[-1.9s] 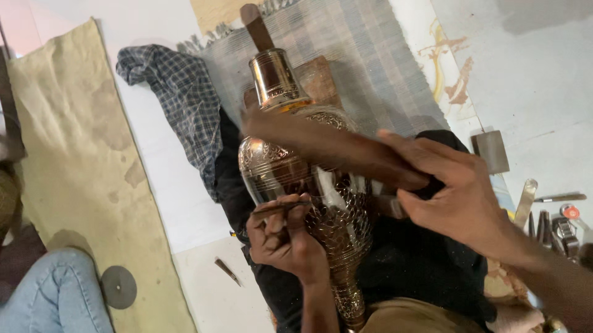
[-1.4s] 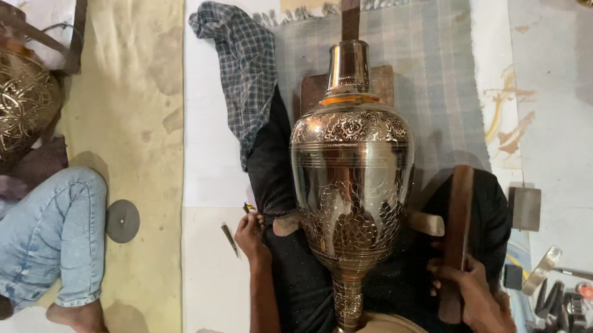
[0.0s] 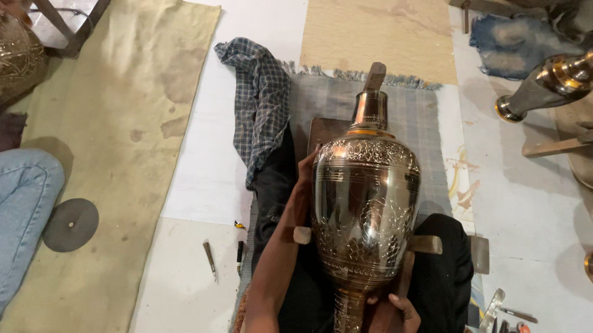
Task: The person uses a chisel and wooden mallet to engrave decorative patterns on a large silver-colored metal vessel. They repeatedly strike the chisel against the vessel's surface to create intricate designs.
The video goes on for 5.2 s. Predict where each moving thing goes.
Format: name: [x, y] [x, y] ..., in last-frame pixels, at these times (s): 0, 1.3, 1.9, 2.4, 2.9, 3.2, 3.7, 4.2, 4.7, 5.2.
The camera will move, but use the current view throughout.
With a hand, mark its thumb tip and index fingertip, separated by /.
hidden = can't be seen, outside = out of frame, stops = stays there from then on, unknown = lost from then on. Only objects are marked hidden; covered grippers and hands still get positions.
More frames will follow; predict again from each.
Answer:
wooden mallet stick: [393, 298] [509, 261] [470, 267] [487, 252] [446, 229] [479, 231] [410, 180] [352, 164] [423, 202] [496, 273]
small engraving chisel: [239, 267] [239, 267] [239, 267] [271, 220] [279, 215] [352, 202] [363, 210] [379, 214] [396, 217] [415, 221]
large engraved metal vase: [364, 208] [364, 207] [361, 206] [376, 182] stops
wooden stand with pegs: [326, 132] [332, 127] [330, 128] [339, 123] stops
left hand: [319, 140]/[334, 143] [295, 214]/[301, 220] [289, 214]/[281, 219] [280, 208]/[282, 210] [300, 202]/[305, 196] [362, 195]/[366, 180] [358, 195]/[358, 180] [357, 204]/[359, 185] [373, 195]/[395, 177] [390, 200]/[423, 200]
right hand: [392, 292]/[384, 268] [435, 264]/[445, 257] [430, 276]/[429, 262] [435, 276]/[434, 263] [431, 254]/[426, 257] [446, 268]/[458, 268] [455, 217]/[447, 173] [420, 197]/[369, 152] [482, 245]/[477, 196] [462, 320]/[487, 292]

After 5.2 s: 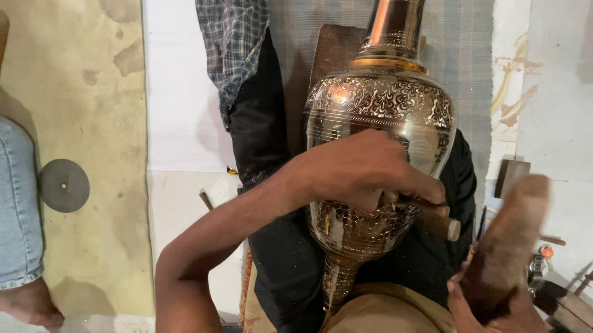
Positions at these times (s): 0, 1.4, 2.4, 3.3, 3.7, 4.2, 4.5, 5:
wooden mallet stick: [503, 248] [467, 216] [513, 228] [428, 158] [406, 149] [459, 156] [396, 158] [337, 134]
small engraving chisel: [422, 203] [403, 150] [404, 189] [364, 168] [362, 174] [345, 173] stops
left hand: [394, 188]/[437, 200] [385, 166]/[411, 139] [375, 178]/[431, 182] [364, 180]/[398, 164] [352, 183]/[374, 164] [357, 180]/[357, 165] [349, 183]/[354, 165] [340, 190]/[353, 172]
right hand: [452, 291]/[486, 263] [431, 269]/[452, 233] [469, 264]/[499, 240] [488, 220]/[489, 152] [477, 209]/[447, 136] [449, 218]/[471, 168] [449, 215]/[443, 150] [462, 182]/[383, 134]

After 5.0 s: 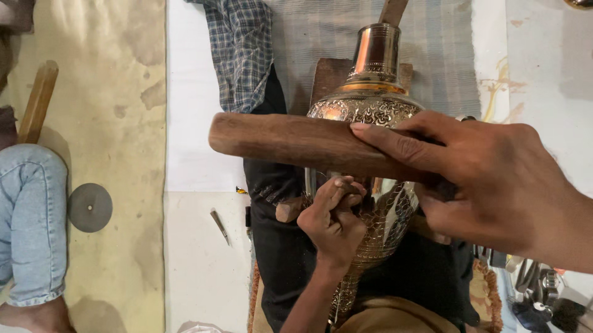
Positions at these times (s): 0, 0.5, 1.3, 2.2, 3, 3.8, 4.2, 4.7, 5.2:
wooden mallet stick: [329, 147] [387, 172] [503, 212] [497, 226] [444, 178] [323, 173] [348, 172] [368, 156] [348, 178]
small engraving chisel: [348, 186] [366, 195] [412, 203] [417, 202] [387, 185] [339, 200] [346, 196] [354, 191] hidden
left hand: [336, 199]/[346, 182] [354, 190]/[367, 181] [376, 195]/[420, 195] [380, 194]/[424, 193] [360, 196]/[390, 175] [340, 201]/[340, 185] [335, 195]/[319, 184] [348, 197]/[349, 178] [346, 202]/[347, 187]
right hand: [447, 186]/[370, 145] [470, 202]/[411, 148] [461, 261]/[470, 233] [469, 266]/[497, 240] [482, 232]/[473, 177] [427, 210]/[349, 156] [449, 197]/[369, 157] [450, 207]/[410, 143] [442, 202]/[357, 164]

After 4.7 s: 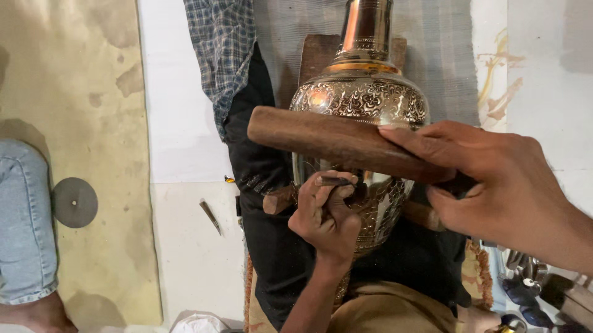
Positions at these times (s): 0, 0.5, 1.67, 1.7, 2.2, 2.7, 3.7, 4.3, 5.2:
wooden mallet stick: [350, 144] [329, 170] [424, 178] [435, 180] [472, 215] [487, 218] [479, 195] [503, 182] [372, 126]
small engraving chisel: [337, 181] hidden [380, 180] [384, 180] [409, 196] [413, 191] [389, 168] [392, 173] [350, 169]
left hand: [331, 187]/[332, 169] [330, 193]/[330, 177] [356, 188]/[398, 173] [356, 188]/[402, 175] [376, 185]/[421, 189] [386, 182]/[421, 183] [351, 170]/[397, 155] [356, 173]/[398, 164] [333, 170]/[349, 158]
right hand: [436, 193]/[394, 129] [427, 190]/[337, 154] [459, 229]/[476, 176] [459, 230]/[479, 180] [445, 255]/[480, 219] [450, 265]/[474, 232] [456, 257]/[486, 205] [464, 233]/[487, 201] [463, 173]/[405, 115]

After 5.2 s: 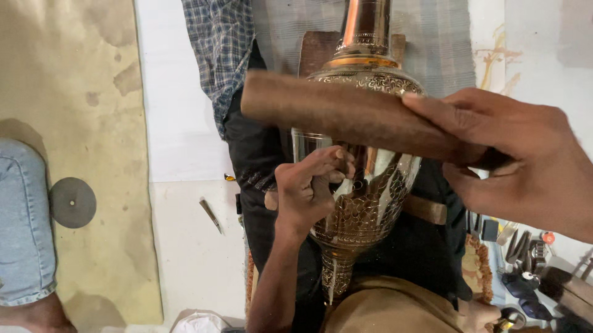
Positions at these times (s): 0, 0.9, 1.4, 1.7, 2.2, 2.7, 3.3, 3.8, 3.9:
wooden mallet stick: [366, 118] [368, 128] [353, 127] [369, 126] [464, 126] [478, 181] [470, 189] [486, 219] [485, 214]
small engraving chisel: [345, 162] [321, 168] [322, 168] [328, 169] [350, 148] [386, 156] [415, 180] [417, 195] [416, 191]
left hand: [328, 163]/[344, 151] [319, 169]/[314, 160] [321, 172]/[318, 161] [321, 171]/[327, 155] [346, 158]/[354, 151] [350, 163]/[394, 143] [391, 167]/[425, 168] [384, 178]/[427, 184] [381, 180]/[425, 183]
right hand: [456, 164]/[399, 106] [441, 156]/[353, 114] [405, 154]/[312, 120] [425, 154]/[331, 114] [441, 197]/[457, 140] [447, 241]/[464, 202] [456, 237]/[488, 212] [463, 248]/[489, 233] [466, 243]/[493, 228]

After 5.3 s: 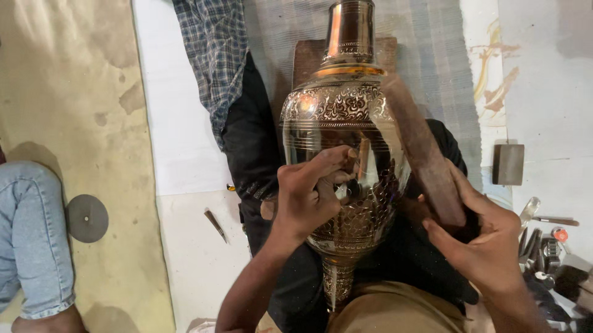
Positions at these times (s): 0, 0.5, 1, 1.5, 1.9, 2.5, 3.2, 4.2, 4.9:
wooden mallet stick: [426, 155] [441, 110] [421, 182] [464, 215] [514, 245] [510, 173] [341, 122] [478, 195] [452, 150]
small engraving chisel: [355, 161] [365, 154] [360, 177] [409, 172] [411, 191] [391, 172] [334, 169] [385, 173] [374, 158]
left hand: [331, 169]/[346, 148] [329, 175]/[358, 149] [339, 186]/[371, 167] [376, 167]/[418, 160] [386, 179]/[418, 182] [351, 172]/[397, 164] [327, 177]/[325, 156] [353, 171]/[399, 164] [347, 169]/[373, 153]
right hand: [432, 225]/[452, 172] [480, 188]/[482, 124] [446, 222]/[468, 174] [443, 265]/[470, 229] [435, 279]/[448, 256] [476, 239]/[497, 200] [463, 166]/[372, 103] [454, 255]/[479, 191] [491, 207]/[493, 141]

